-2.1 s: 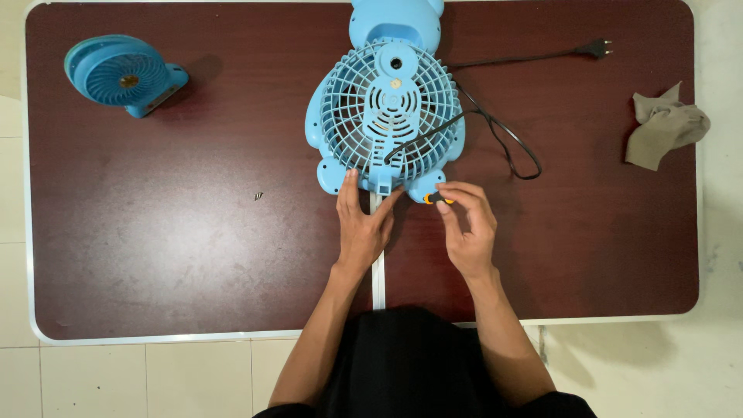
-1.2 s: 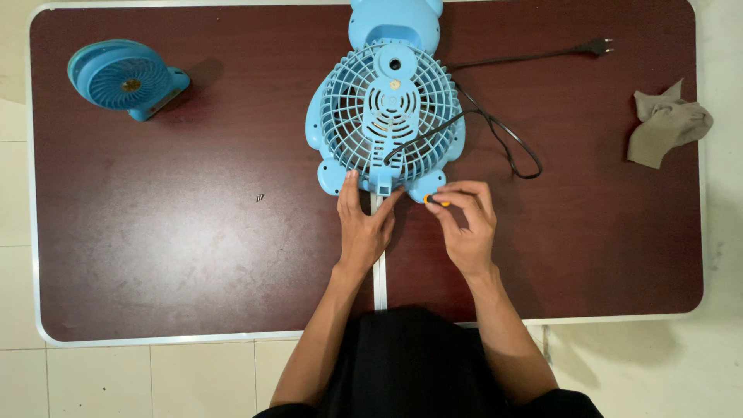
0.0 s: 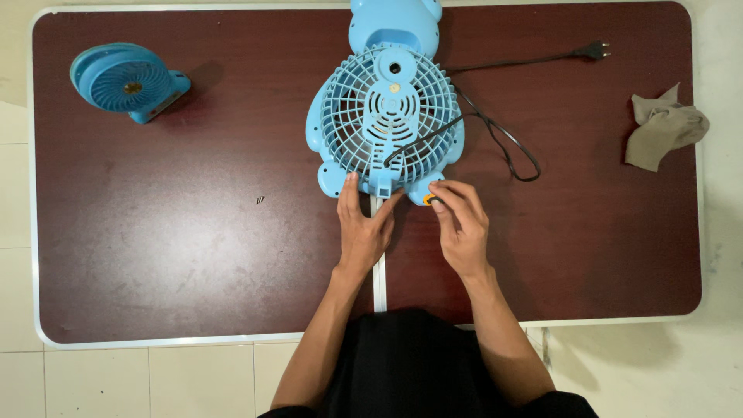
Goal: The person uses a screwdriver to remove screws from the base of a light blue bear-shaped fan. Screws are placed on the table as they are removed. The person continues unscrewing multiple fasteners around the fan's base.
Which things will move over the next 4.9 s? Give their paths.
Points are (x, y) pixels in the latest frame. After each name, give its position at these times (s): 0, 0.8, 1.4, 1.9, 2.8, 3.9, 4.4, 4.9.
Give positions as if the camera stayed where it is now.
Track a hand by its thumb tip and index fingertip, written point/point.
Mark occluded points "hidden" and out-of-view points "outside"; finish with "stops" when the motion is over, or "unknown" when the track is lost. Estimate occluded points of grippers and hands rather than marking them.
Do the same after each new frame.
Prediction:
light blue bear-shaped fan: (388, 114) (388, 114) (388, 114) (388, 114) (388, 114) (386, 109) (408, 102) (404, 99)
black and orange screwdriver: (433, 200) (433, 200) (434, 196) (433, 196) (432, 197) (464, 109) (485, 123) (480, 141)
left hand: (386, 212)/(400, 192) (386, 212)/(398, 190) (386, 211)/(399, 190) (386, 210)/(398, 189) (385, 210)/(398, 189) (400, 196)/(356, 167) (383, 174)/(359, 142) (357, 161)/(339, 130)
right hand: (433, 201)/(431, 187) (430, 204)/(435, 189) (435, 201)/(438, 184) (432, 202)/(434, 184) (431, 199)/(433, 185) (439, 100)/(449, 80) (465, 113)/(478, 96) (461, 130)/(471, 108)

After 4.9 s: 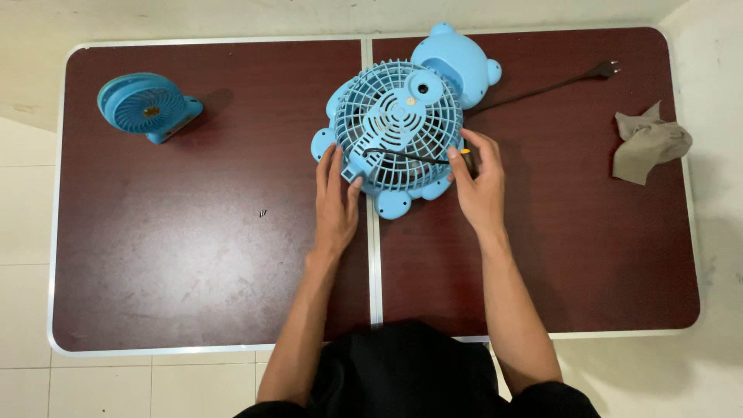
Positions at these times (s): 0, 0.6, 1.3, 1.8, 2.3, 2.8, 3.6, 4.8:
black and orange screwdriver: (468, 159) (441, 194) (423, 197) (415, 208) stops
left hand: (357, 179)/(340, 150) (399, 225)/(398, 209) stops
right hand: (451, 149)/(459, 130) (444, 190)/(455, 174) (422, 201)/(432, 186) (408, 214)/(423, 203) (397, 211)/(424, 204) (405, 216)/(419, 204) (406, 218)/(412, 205) (409, 213)/(423, 200)

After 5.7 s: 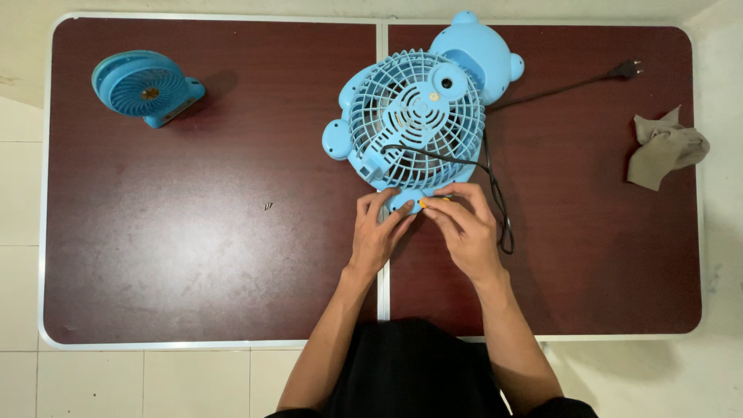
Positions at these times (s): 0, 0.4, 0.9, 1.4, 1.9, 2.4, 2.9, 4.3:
right hand: (428, 208)/(426, 196) (442, 202)/(447, 188) (428, 207)/(429, 194) (418, 210)/(422, 197) (430, 210)/(427, 200) (429, 209)/(424, 198) (436, 203)/(428, 187) (419, 212)/(428, 204)

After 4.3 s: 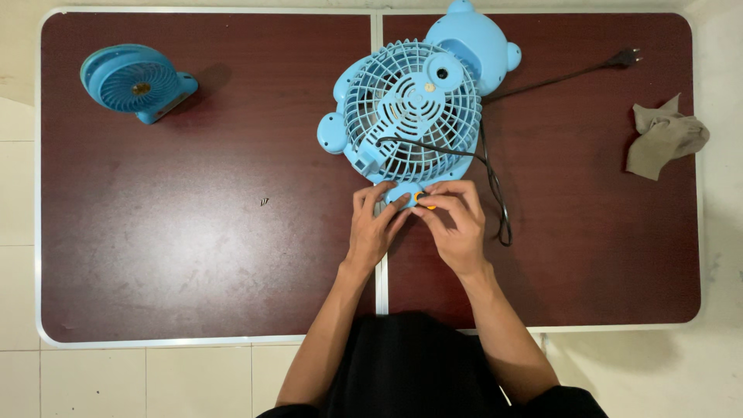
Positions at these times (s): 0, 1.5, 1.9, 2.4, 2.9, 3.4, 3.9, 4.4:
right hand: (415, 207)/(423, 198) (430, 195)/(431, 181) (435, 194)/(436, 180) (415, 197)/(436, 185) (414, 205)/(409, 189) (426, 197)/(420, 187) (418, 205)/(426, 194) (427, 202)/(427, 191)

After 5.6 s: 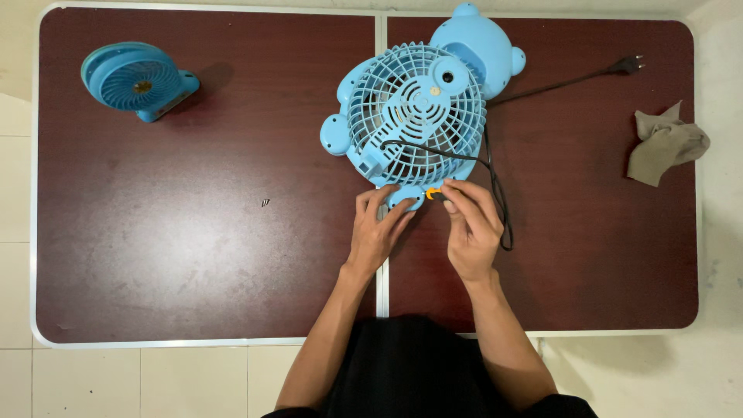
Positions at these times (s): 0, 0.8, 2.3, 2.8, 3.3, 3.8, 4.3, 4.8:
right hand: (448, 197)/(443, 185) (428, 197)/(436, 185) (430, 200)/(421, 178) (427, 206)/(419, 193) (440, 201)/(434, 181) (442, 201)/(443, 182) (428, 201)/(436, 189) (423, 211)/(432, 194)

